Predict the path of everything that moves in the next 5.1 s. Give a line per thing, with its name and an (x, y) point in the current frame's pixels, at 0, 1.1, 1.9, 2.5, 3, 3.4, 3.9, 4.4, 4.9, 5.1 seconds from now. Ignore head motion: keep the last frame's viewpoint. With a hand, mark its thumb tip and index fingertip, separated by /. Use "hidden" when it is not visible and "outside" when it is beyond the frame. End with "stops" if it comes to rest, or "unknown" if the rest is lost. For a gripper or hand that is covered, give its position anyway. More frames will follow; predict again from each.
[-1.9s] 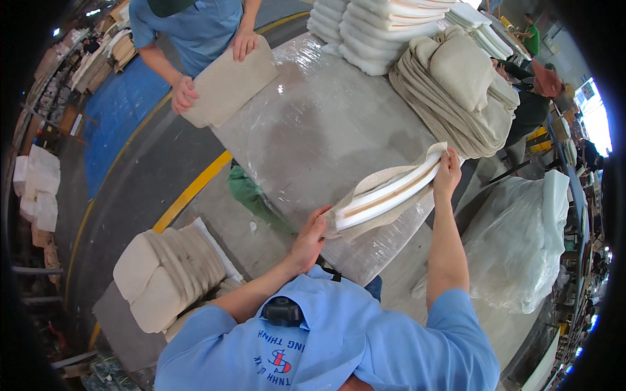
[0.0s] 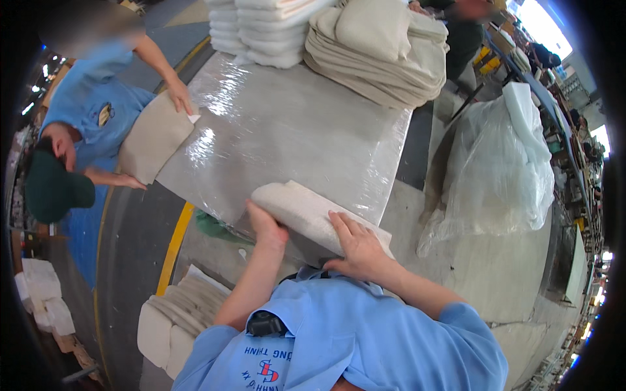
beige fabric-covered chair cushion: (318, 223) (358, 232) (358, 247) (358, 246) (359, 253) (362, 251) (375, 231) (371, 232) (371, 224) (365, 223)
left hand: (249, 196)/(267, 189) (371, 206)/(368, 219) (362, 212)/(361, 206) (367, 209)/(357, 211) (374, 213)/(361, 216) (373, 212)/(362, 216) (374, 204)/(360, 208) (367, 202)/(357, 207) (357, 212)/(344, 216) (351, 211)/(340, 216)
right hand: (341, 250)/(345, 214) (391, 231)/(384, 225) (391, 247)/(377, 236) (389, 242)/(377, 234) (371, 232)/(363, 229) (371, 235)/(360, 232) (388, 221)/(375, 215) (379, 223)/(367, 224) (386, 226)/(369, 222) (381, 227)/(367, 233)

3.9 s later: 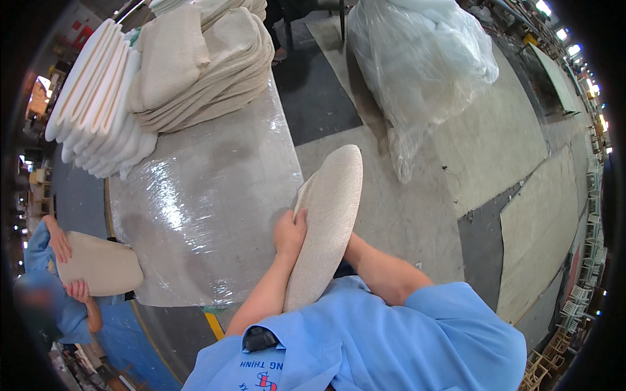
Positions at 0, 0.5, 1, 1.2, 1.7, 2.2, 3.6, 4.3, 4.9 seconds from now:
beige fabric-covered chair cushion: (326, 225) (326, 225) (318, 220) (314, 221) (314, 222) (309, 224) (280, 262) (280, 246) (273, 249)
left hand: (301, 207)/(294, 219) (295, 209)/(291, 219) (293, 226)/(288, 235) (289, 228)/(284, 238) (284, 232)/(280, 234) (283, 272)/(291, 262) (224, 289)/(227, 286) (240, 268)/(216, 258) (237, 266)/(222, 257)
right hand: (332, 203)/(318, 207) (331, 207)/(322, 215) (335, 208)/(321, 214) (333, 212)/(328, 222) (325, 214)/(328, 215) (334, 123)/(318, 138) (299, 179)/(308, 178) (263, 267)/(245, 246) (263, 211)/(258, 187)

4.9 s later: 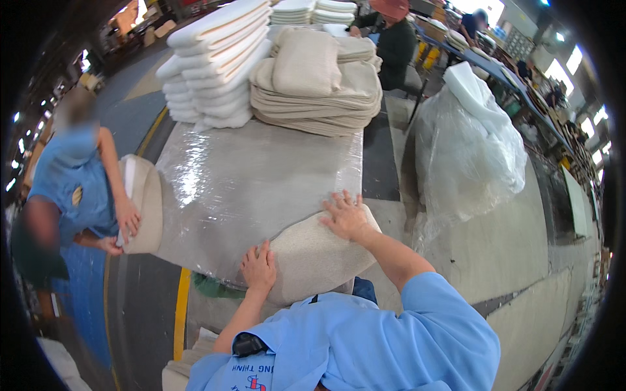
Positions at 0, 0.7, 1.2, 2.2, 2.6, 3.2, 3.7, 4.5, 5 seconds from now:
beige fabric-covered chair cushion: (315, 254) (329, 231) (319, 255) (339, 282) (323, 363) outside outside outside outside
left hand: (274, 254)/(263, 241) (279, 278)/(263, 259) (241, 289)/(245, 271) (303, 340)/(295, 333) outside outside outside outside (276, 359)/(275, 357)
right hand: (324, 219)/(327, 200) (410, 195)/(391, 192) (389, 217)/(380, 213) (369, 233)/(359, 222) (350, 316)/(328, 320) outside (307, 357)/(309, 348) (323, 350)/(323, 340) (347, 236)/(343, 238)

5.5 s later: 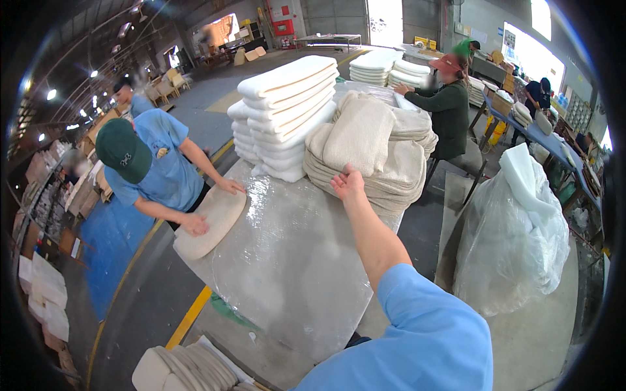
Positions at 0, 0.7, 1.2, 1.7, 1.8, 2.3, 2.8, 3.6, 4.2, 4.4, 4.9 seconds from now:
beige fabric-covered chair cushion: (359, 135) (364, 158) (300, 302) (285, 298) (291, 298) (306, 313) (305, 319) (303, 318) (307, 313) (306, 319) (296, 327)
left hand: (267, 360)/(265, 364) (266, 360)/(266, 364) (286, 321)/(293, 318) (281, 332)/(267, 317) (283, 336)/(267, 317) (293, 346)/(283, 326) (291, 314)/(288, 309) (317, 314)/(303, 298) (319, 314)/(307, 299) (322, 310)/(309, 295) (285, 292)/(282, 292)
right hand: (348, 162)/(345, 170) (372, 180)/(376, 181) (336, 352)/(334, 355) (368, 294)/(365, 298) (362, 285)/(358, 289) (357, 280)/(356, 282) (328, 277)/(322, 270) (322, 279)/(326, 272) (267, 312)/(270, 311) (316, 268)/(319, 264) (283, 309)/(283, 308)

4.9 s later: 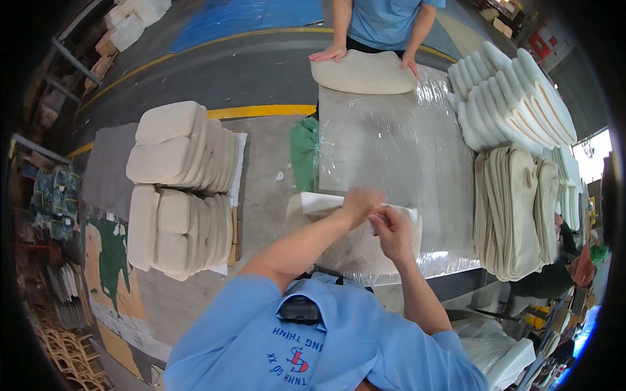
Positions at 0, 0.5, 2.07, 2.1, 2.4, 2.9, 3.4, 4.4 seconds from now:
beige fabric-covered chair cushion: (354, 235) (354, 231) (365, 229) (370, 233) (384, 269) (392, 274) (395, 271) (418, 281)
left hand: (383, 202)/(378, 197) (359, 217)/(360, 213) (293, 183)/(308, 192) (295, 189)/(310, 196) (317, 274)/(326, 258) (334, 282)/(353, 264) (456, 247)/(456, 245) (446, 236)/(444, 248)
right hand: (375, 216)/(374, 213) (373, 214)/(360, 210) (430, 261)/(425, 254) (436, 264)/(430, 255) (443, 269)/(441, 254) (455, 256)/(458, 252) (453, 258)/(455, 258) (454, 269)/(454, 265)

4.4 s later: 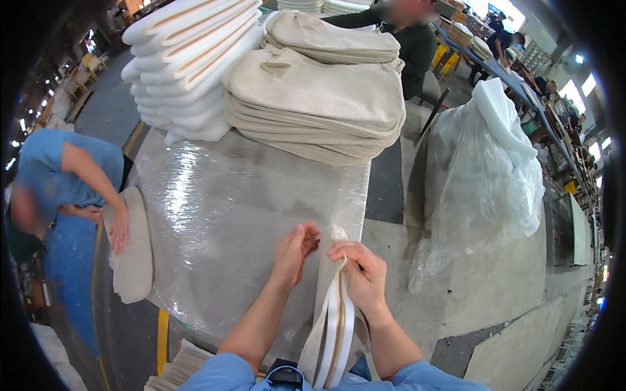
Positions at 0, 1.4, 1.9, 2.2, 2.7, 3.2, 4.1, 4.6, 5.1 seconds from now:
beige fabric-covered chair cushion: (337, 313) (322, 297) (302, 293) (341, 291) (336, 311) (343, 314) (355, 313) (367, 308) (374, 305)
left hand: (303, 230)/(318, 231) (328, 229)/(336, 237) (260, 195)/(268, 209) (236, 273)/(240, 261) (308, 384)/(307, 352) (370, 242)/(375, 222) (368, 245)/(373, 240) (383, 245)/(387, 244) (381, 259)/(388, 259)
right hand: (340, 257)/(334, 256) (325, 275)/(315, 267) (376, 342)/(367, 331) (427, 293)/(405, 282) (387, 211)/(363, 220) (378, 262)/(382, 246) (377, 269)/(385, 272) (390, 251)/(387, 259) (368, 265)/(381, 269)

